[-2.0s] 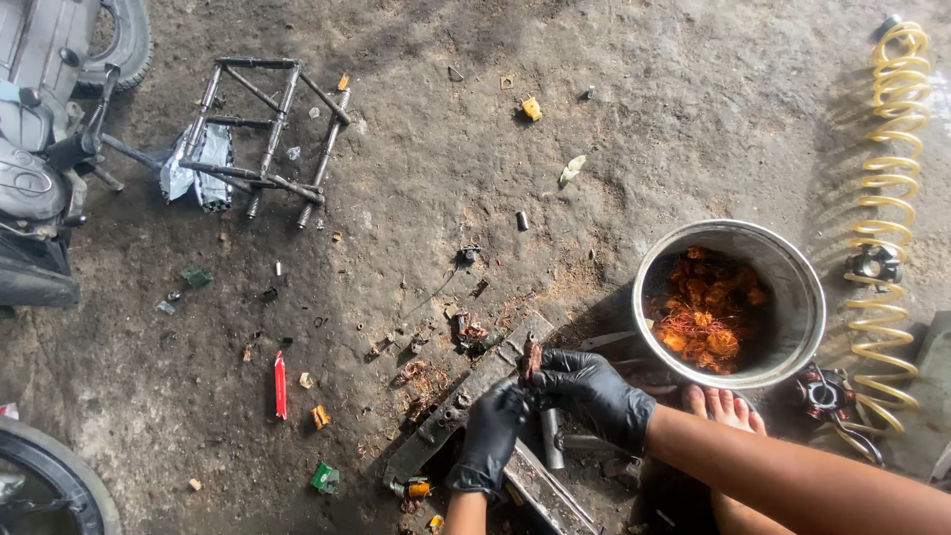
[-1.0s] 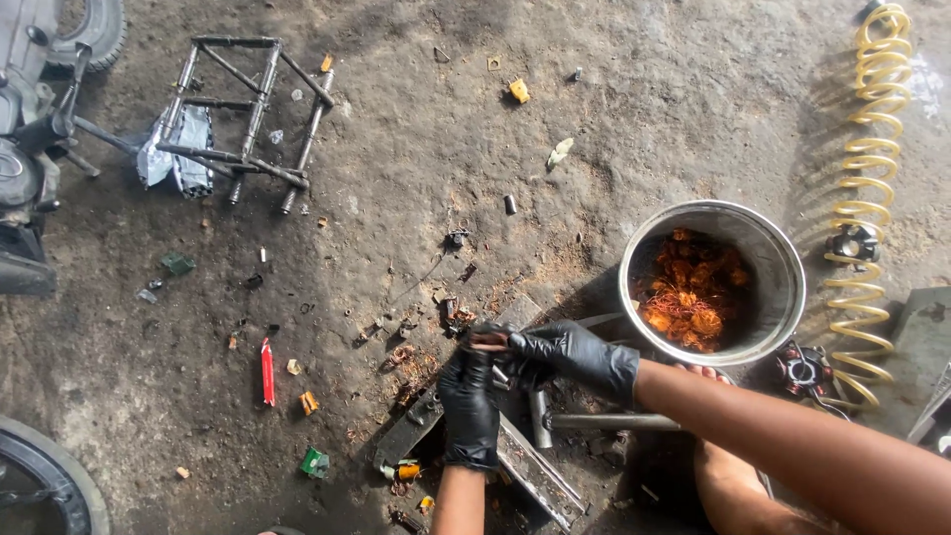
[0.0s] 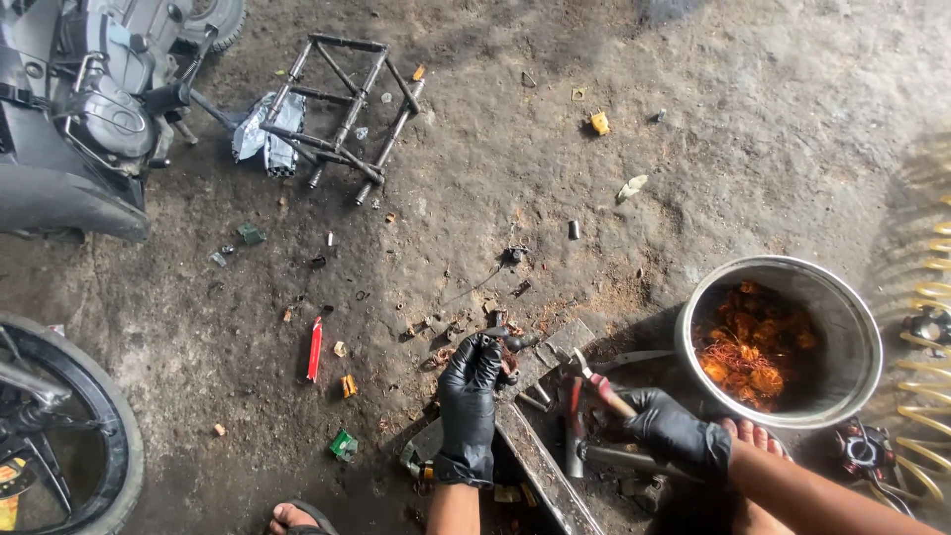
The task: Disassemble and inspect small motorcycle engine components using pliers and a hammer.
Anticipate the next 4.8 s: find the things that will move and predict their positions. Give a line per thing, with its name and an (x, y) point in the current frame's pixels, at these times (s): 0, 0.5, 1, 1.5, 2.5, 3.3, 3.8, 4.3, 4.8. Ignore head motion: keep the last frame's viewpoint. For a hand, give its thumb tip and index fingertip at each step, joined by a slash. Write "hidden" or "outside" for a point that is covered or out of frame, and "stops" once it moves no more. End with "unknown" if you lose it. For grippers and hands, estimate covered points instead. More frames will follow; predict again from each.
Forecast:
small copper wire coil component: (507, 358) (522, 372) (518, 358) (513, 375) (520, 358) (517, 373) (516, 389) (515, 399) (516, 404)
red-handled pliers: (602, 386) (581, 399) (599, 401) (603, 409) (610, 399) (611, 409) (608, 410) (605, 419) (604, 426)
left hand: (496, 346)/(501, 333) (516, 352)/(513, 336) (521, 358)/(523, 339) (505, 358)/(508, 339) (523, 361)/(528, 342) (493, 365)/(524, 357) (491, 360)/(527, 370) (487, 366)/(522, 379) (491, 369)/(516, 382)
right hand: (609, 399)/(611, 414) (579, 407)/(564, 403) (575, 401)/(566, 381) (570, 418)/(572, 415) (577, 407)/(568, 389) (570, 422)/(581, 429) (567, 432)/(568, 430) (560, 442)/(559, 443) (561, 436)/(562, 473)

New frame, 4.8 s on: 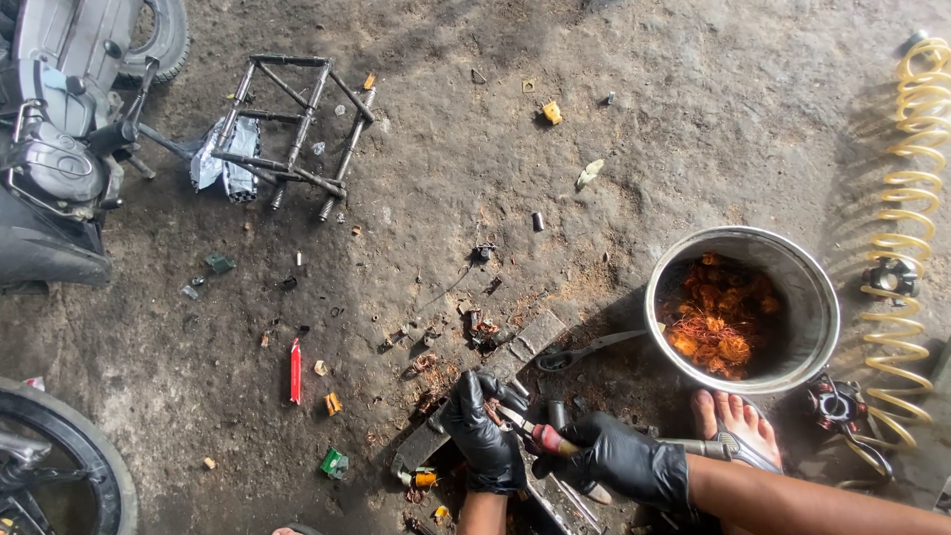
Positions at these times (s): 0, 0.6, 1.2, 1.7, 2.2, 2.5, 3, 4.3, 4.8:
small copper wire coil component: (493, 409) (495, 406) (497, 405) (495, 400) (500, 397) (498, 397) (494, 407) (516, 395) (516, 405)
red-handled pliers: (545, 437) (541, 435) (541, 436) (551, 423) (556, 409) (557, 407) (552, 420) (558, 416) (565, 424)
left hand: (464, 377)/(492, 386) (458, 369)/(487, 401) (463, 371)/(478, 410) (453, 363)/(495, 390) (460, 355)/(493, 379) (438, 373)/(473, 382) (448, 372)/(479, 384) (510, 386)/(503, 373) (493, 376)/(507, 362)
right hand: (541, 435)/(548, 471) (538, 440)/(537, 440) (540, 432)/(545, 479) (552, 439)/(553, 432) (556, 416)/(551, 406) (556, 419)/(550, 410) (554, 428)/(549, 428) (555, 429)/(568, 436) (566, 436)/(582, 468)

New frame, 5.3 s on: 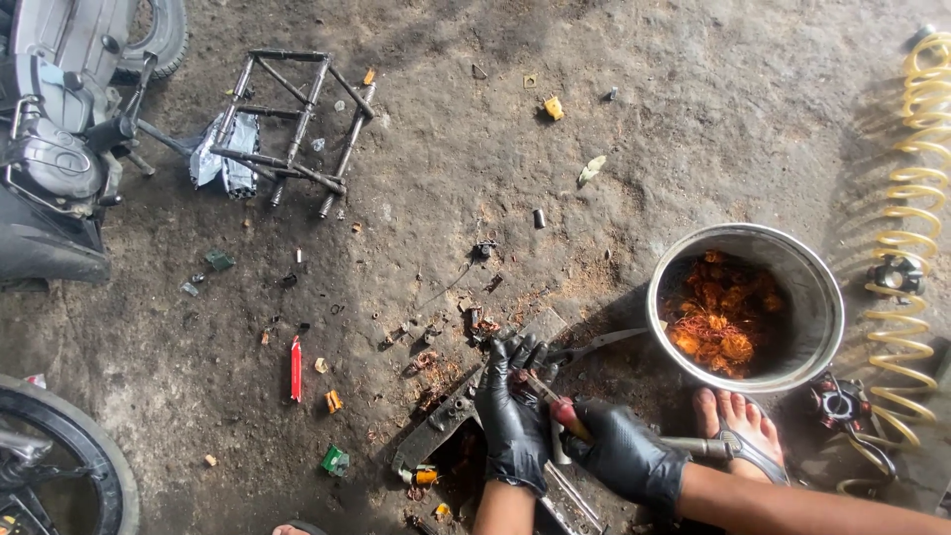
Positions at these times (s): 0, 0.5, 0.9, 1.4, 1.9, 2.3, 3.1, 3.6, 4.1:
small copper wire coil component: (522, 379) (520, 393) (520, 402) (522, 385) (527, 382) (535, 381) (537, 372) (526, 403) (529, 386)
red-handled pliers: (563, 410) (571, 417) (568, 429) (567, 397) (569, 395) (570, 394) (573, 393) (574, 425) (572, 414)
left hand: (492, 347)/(515, 338) (502, 358)/(508, 370) (494, 361)/(522, 364) (498, 346)/(532, 350) (511, 354)/(527, 346) (522, 359)/(549, 349) (515, 347)/(518, 394) (514, 376)/(519, 403) (508, 373)/(524, 389)
right hand: (556, 425)/(564, 428) (590, 452)/(599, 467) (598, 425)/(568, 428) (573, 431)/(563, 412) (575, 426)/(564, 403) (574, 411)/(566, 399) (579, 395)/(578, 399) (573, 425)/(603, 469) (573, 429)/(581, 445)

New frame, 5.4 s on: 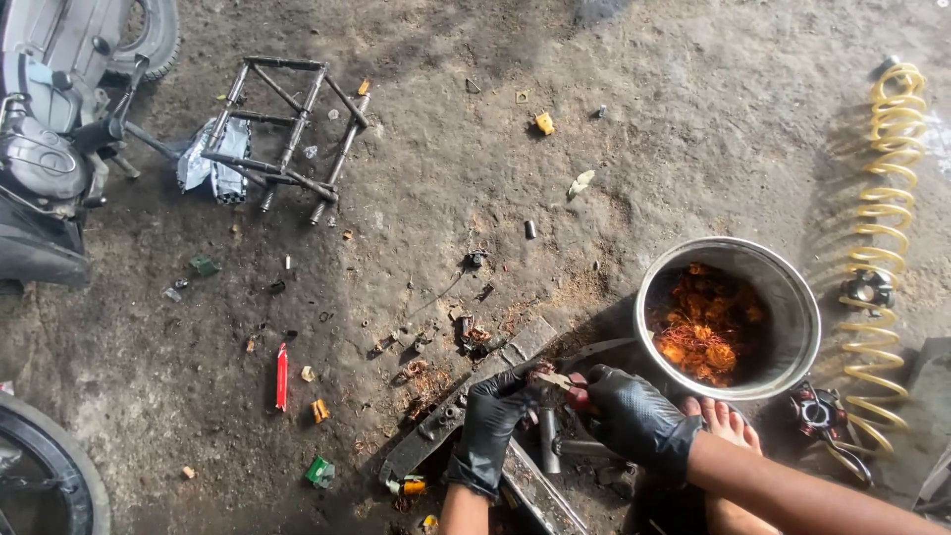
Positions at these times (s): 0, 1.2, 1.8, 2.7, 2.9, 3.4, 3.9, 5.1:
small copper wire coil component: (539, 373) (556, 379) (559, 381) (569, 395) (563, 401) (580, 397) (575, 407) (574, 387)
red-handled pliers: (575, 391) (576, 447) stops
left hand: (536, 388)/(539, 371) (553, 387)/(554, 382) (556, 388)/(551, 368) (554, 389)/(559, 380) (555, 399)/(559, 393) (570, 398)/(573, 387) (559, 360)/(598, 372) (590, 410)/(576, 363)
right hand: (574, 395)/(582, 403) (570, 399)/(547, 363) (571, 391)/(553, 370) (576, 403)/(567, 389) (578, 409)/(575, 406) (602, 413)/(578, 396) (596, 476)/(577, 463) (591, 415)/(576, 389)

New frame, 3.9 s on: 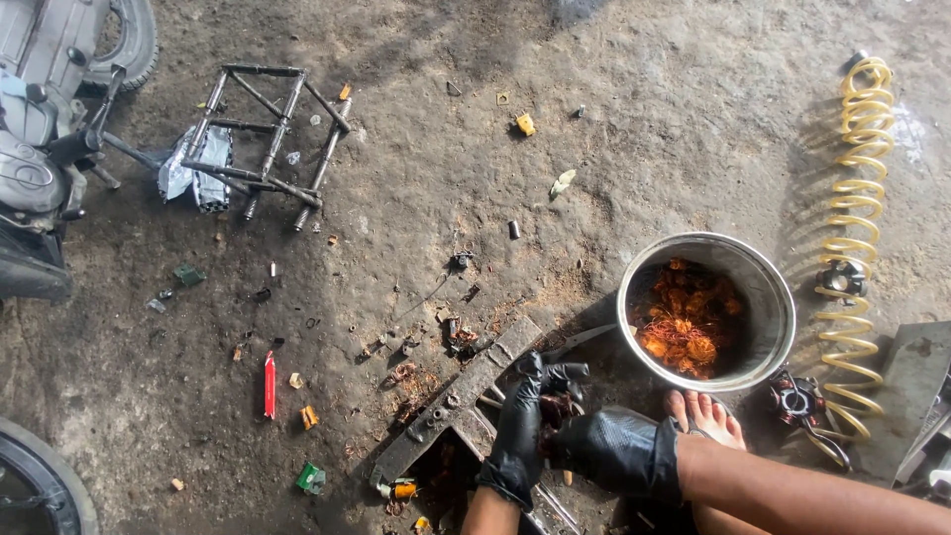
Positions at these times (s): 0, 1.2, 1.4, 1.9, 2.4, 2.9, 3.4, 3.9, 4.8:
small copper wire coil component: (556, 409) (555, 388) (553, 389) (552, 395) (563, 395) (587, 393) (573, 384) (549, 396) (471, 372)
left hand: (538, 363)/(576, 373) (570, 411)/(555, 364) (566, 407)/(564, 371) (572, 412)/(563, 374) (571, 400)/(558, 381) (605, 401)/(588, 351) (553, 381)/(563, 345) (524, 404)/(528, 351) (471, 368)/(445, 331)
right hand: (578, 476)/(559, 464) (573, 415)/(557, 390) (575, 430)/(551, 387) (563, 397)/(547, 402) (571, 382)/(550, 399) (595, 379)/(584, 392) (577, 435)/(565, 418) (552, 384)/(527, 392) (598, 448)/(592, 406)

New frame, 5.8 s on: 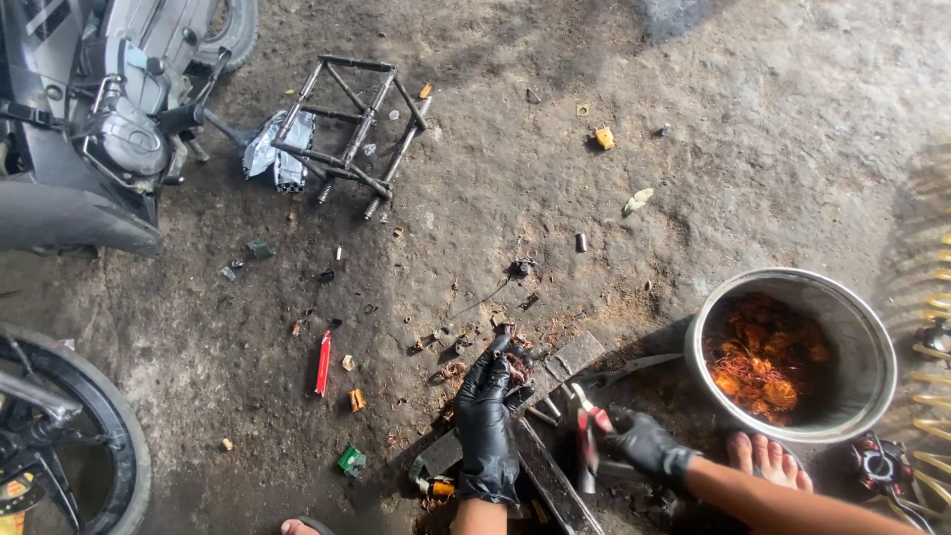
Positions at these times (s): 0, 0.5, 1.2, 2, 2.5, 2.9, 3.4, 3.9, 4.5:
small copper wire coil component: (516, 370) (531, 380) (538, 387) (532, 381) (530, 398) (532, 405) (522, 410) (535, 382) (534, 391)
red-handled pliers: (591, 421) (584, 407) (621, 395) (624, 399) (656, 411) (642, 424) (670, 413) (638, 411) (625, 422)
left hand: (501, 362)/(500, 340) (513, 368)/(518, 352) (531, 378)/(525, 356) (523, 390)/(526, 367) (519, 382)/(539, 368) (522, 381)/(544, 384) (514, 380)/(532, 382) (528, 370)/(533, 363) (525, 376)/(541, 398)
right hand: (605, 434)/(600, 421) (587, 404)/(567, 400) (582, 410)/(570, 390) (585, 423)/(592, 412) (579, 455)/(562, 427) (565, 437)/(568, 471) (573, 425)/(580, 482) (562, 445)/(567, 451) (578, 489)/(589, 493)

